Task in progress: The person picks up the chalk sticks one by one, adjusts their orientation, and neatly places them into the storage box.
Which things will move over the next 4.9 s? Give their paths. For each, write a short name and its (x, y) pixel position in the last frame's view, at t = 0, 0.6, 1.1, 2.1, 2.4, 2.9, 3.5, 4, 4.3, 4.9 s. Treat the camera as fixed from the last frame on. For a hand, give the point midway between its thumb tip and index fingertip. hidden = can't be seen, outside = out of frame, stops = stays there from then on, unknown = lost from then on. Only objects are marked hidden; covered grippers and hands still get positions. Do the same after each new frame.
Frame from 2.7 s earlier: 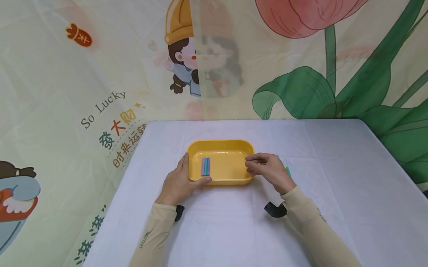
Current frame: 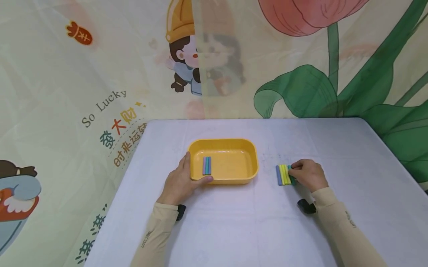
teal green chalk stick: (292, 175) (292, 175) (292, 175) (287, 170) (277, 170) (266, 167) (250, 158) (241, 153) (234, 150) (224, 150)
right hand: (290, 171) (290, 171) (290, 171) (284, 163) (275, 163) (264, 160) (248, 152) (240, 146) (233, 143) (223, 144)

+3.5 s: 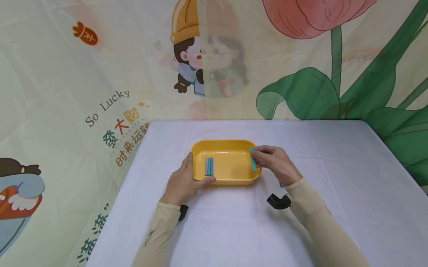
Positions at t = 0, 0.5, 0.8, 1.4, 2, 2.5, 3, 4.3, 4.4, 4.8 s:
teal green chalk stick: (253, 159) (245, 154) (237, 151) (227, 151) (218, 159) (215, 162) (214, 166) stops
right hand: (251, 153) (243, 147) (236, 144) (226, 144) (217, 154) (214, 158) (213, 161) (216, 162) (217, 163) (223, 160)

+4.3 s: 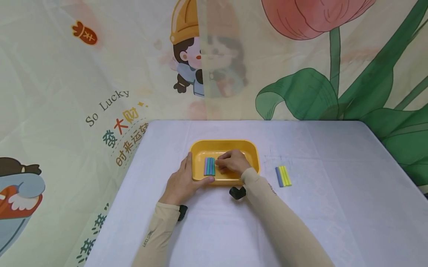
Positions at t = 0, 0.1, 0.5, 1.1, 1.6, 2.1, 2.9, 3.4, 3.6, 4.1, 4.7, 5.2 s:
right hand: (215, 162) (216, 162) (222, 160) (233, 158) (258, 156) (279, 162) (286, 171) stops

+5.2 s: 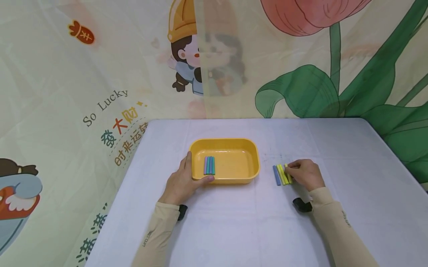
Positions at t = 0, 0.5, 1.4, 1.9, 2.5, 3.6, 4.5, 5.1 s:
pale yellow chalk stick: (288, 174) (284, 171) (259, 162) (248, 156) (229, 153) (216, 162) stops
right hand: (287, 170) (283, 166) (258, 156) (247, 151) (229, 148) (214, 158) (215, 162) (219, 159)

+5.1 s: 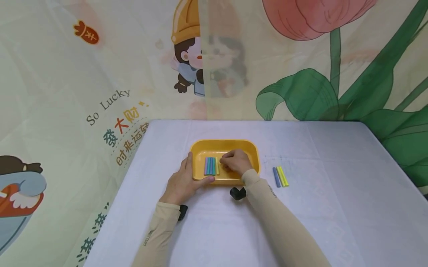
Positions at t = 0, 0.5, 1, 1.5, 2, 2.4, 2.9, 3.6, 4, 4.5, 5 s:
right hand: (220, 160) (223, 160) (230, 159) (243, 157) (263, 159) (278, 163) (283, 172) stops

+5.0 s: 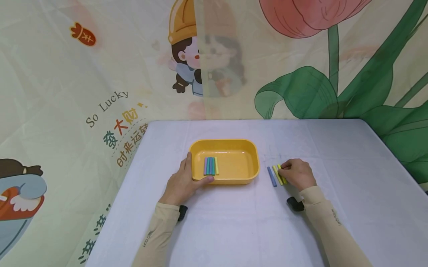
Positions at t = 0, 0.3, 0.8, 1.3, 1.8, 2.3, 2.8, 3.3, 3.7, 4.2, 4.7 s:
bright yellow chalk stick: (283, 174) (282, 174) (281, 171) (277, 167) (270, 162) (252, 154) (239, 149) (225, 159) (221, 164) stops
right hand: (280, 171) (280, 172) (280, 168) (276, 162) (268, 156) (252, 148) (238, 145) (224, 155) (219, 161) stops

